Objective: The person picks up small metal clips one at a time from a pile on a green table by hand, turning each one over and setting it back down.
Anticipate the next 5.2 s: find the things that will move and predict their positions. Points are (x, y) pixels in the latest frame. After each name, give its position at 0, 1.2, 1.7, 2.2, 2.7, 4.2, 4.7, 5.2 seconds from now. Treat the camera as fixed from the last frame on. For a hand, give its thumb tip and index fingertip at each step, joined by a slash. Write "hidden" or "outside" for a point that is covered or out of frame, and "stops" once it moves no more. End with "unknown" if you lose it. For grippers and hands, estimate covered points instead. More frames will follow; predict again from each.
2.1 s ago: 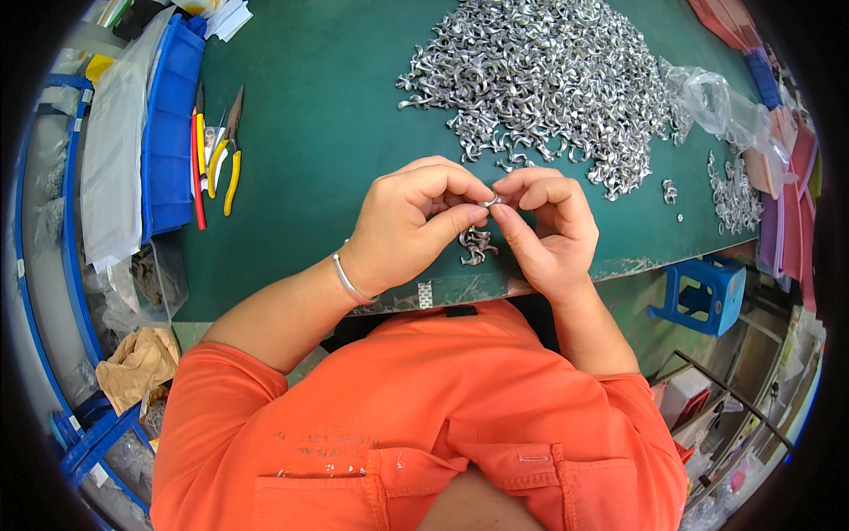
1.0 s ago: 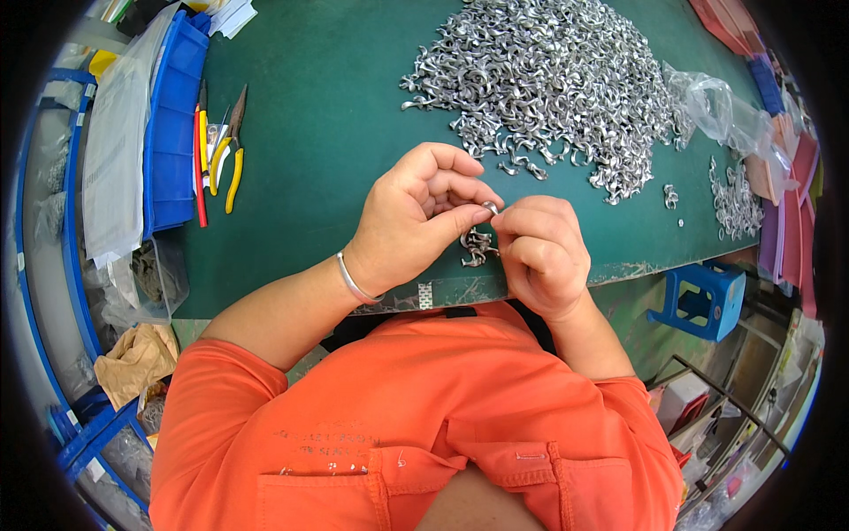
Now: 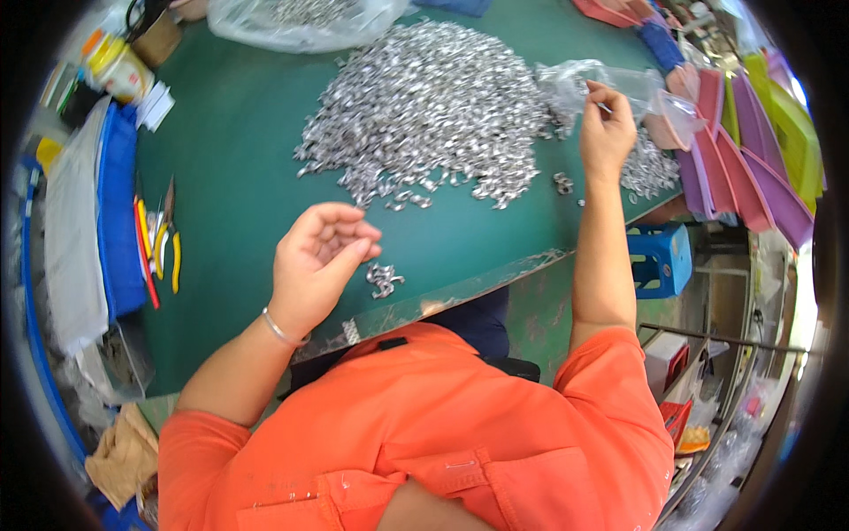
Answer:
small curved silver metal clip: (422, 202) (412, 209) (400, 221) (395, 247) stops
left hand: (363, 242)/(360, 214) (376, 243)/(373, 219) (383, 247)/(381, 220) (389, 257)/(389, 240) (382, 253)/(382, 234) (385, 265)/(385, 256) (381, 264)/(378, 258) (380, 264)/(376, 254)
right hand: (587, 97)/(588, 98) (426, 208)/(430, 207) (412, 226)/(429, 225) (399, 254)/(416, 255) (404, 246)/(422, 247) (399, 257)/(425, 255) (398, 258)/(426, 249) (402, 251)/(421, 251)

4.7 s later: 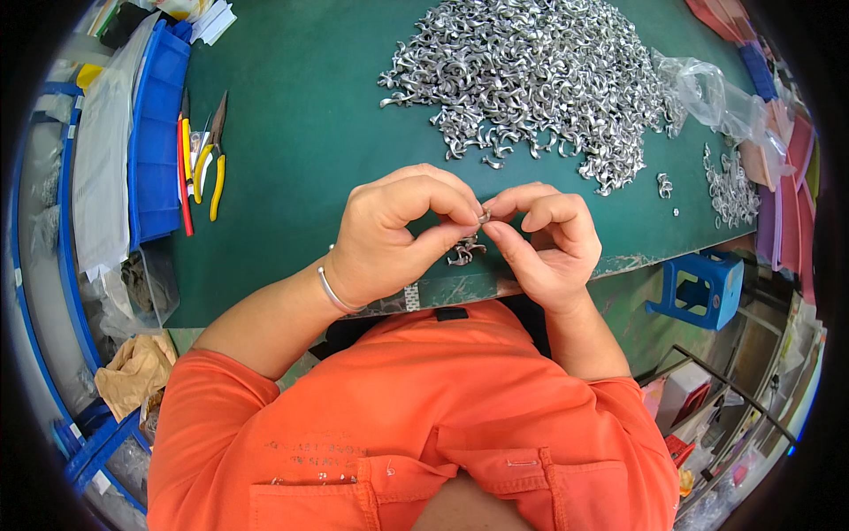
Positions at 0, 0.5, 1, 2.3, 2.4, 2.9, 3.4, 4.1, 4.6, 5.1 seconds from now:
small curved silver metal clip: (492, 163) (492, 163) (496, 163) (482, 215) (484, 217) (475, 235) hidden hidden hidden hidden
small curved silver metal clip: hidden hidden hidden hidden hidden (499, 156) (492, 163) (480, 195) (485, 204) hidden
small curved silver metal clip: hidden hidden hidden hidden hidden hidden hidden (494, 153) (494, 153) (484, 167)
left hand: (465, 227)/(466, 220) (463, 226)/(464, 215) (459, 219)/(463, 210) (467, 218)/(466, 206) (464, 219)/(467, 211) (456, 226)/(468, 221) (448, 200)/(459, 182) (467, 204)/(469, 186) (466, 218)/(469, 206) (464, 201)/(464, 190)
right hand: (487, 224)/(524, 221) (492, 216)/(518, 222) (507, 173)/(520, 166) (501, 213)/(528, 203) (522, 182)/(530, 167) (509, 167)/(520, 151) (501, 176)/(506, 163) (484, 202)/(515, 188) (513, 181)/(533, 179) (495, 179)/(515, 178)

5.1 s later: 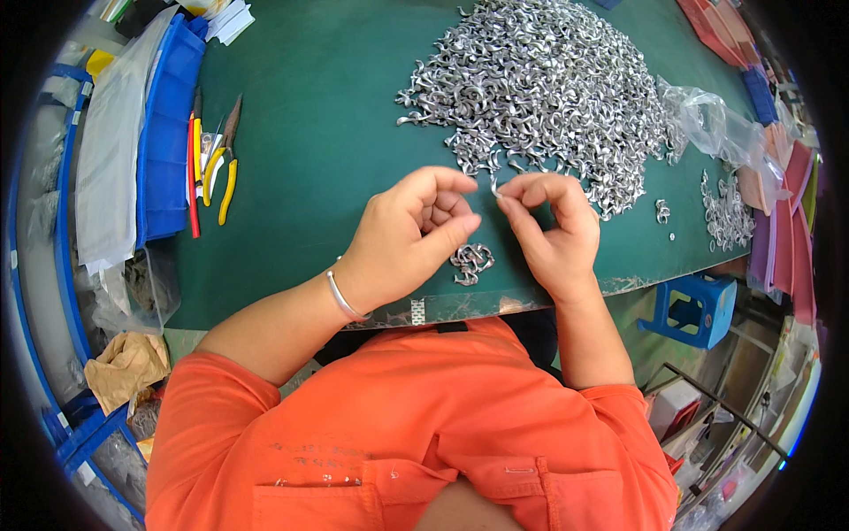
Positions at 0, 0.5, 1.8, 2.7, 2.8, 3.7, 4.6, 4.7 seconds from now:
small curved silver metal clip: (495, 190) (486, 219) hidden hidden hidden hidden hidden hidden
small curved silver metal clip: hidden hidden (498, 207) (488, 221) (486, 225) (474, 229) hidden hidden
small curved silver metal clip: hidden hidden hidden (508, 188) (508, 188) (509, 189) (489, 223) (491, 224)
left hand: (474, 222)/(474, 212) (474, 218)/(479, 208) (462, 230)/(472, 211) (479, 239)/(477, 210) (477, 234)/(478, 208) (462, 226)/(470, 212) (469, 233)/(472, 225) (469, 234)/(472, 225)
right hand: (504, 202)/(523, 202) (489, 224)/(515, 221) (510, 210)/(520, 208) (498, 227)/(520, 239) (492, 229)/(515, 241) (514, 197)/(523, 190) (491, 231)/(526, 219) (492, 232)/(527, 220)

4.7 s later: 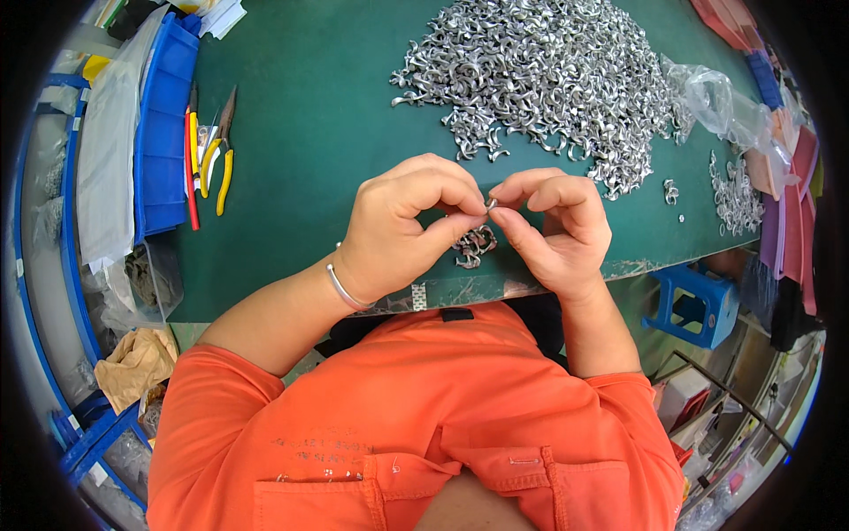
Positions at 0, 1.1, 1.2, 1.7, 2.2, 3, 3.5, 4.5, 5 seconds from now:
small curved silver metal clip: hidden (499, 161) (501, 159) (496, 172) (482, 199) (485, 197) (482, 230) hidden hidden
small curved silver metal clip: hidden hidden hidden hidden hidden (494, 173) (494, 173) (479, 212) (487, 221)
right hand: (493, 212)/(529, 199) (515, 164)/(525, 158) (514, 164)/(528, 162) (516, 170)/(523, 172) (488, 200)/(516, 198) (495, 198)/(518, 188) (520, 169)/(530, 160) (527, 169)/(510, 148) (506, 170)/(517, 158)

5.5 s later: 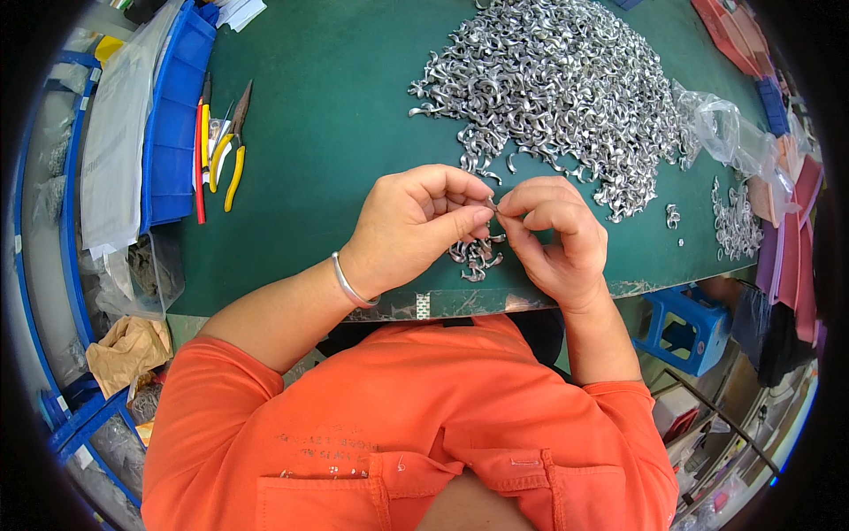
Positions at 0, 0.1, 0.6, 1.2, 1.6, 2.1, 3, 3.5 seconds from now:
small curved silver metal clip: (494, 206) (493, 206) (494, 204) (484, 225) hidden hidden hidden hidden
small curved silver metal clip: (511, 162) (511, 162) (511, 162) (509, 163) (493, 201) (496, 241) stops
small curved silver metal clip: hidden hidden hidden hidden hidden (493, 177) (484, 201) (486, 253)
left hand: (483, 214)/(487, 194) (483, 213)/(486, 195) (483, 217)/(491, 197) (473, 224)/(475, 214) (481, 214)/(482, 185) (472, 246)/(482, 242) (472, 207)/(473, 197) (474, 251)/(474, 247)
right hand: (501, 213)/(525, 220) (502, 214)/(522, 221) (504, 210)/(529, 215) (522, 174)/(529, 174) (503, 201)/(529, 208) (524, 191)/(537, 192) (507, 188)/(502, 171) (492, 194)/(501, 179)

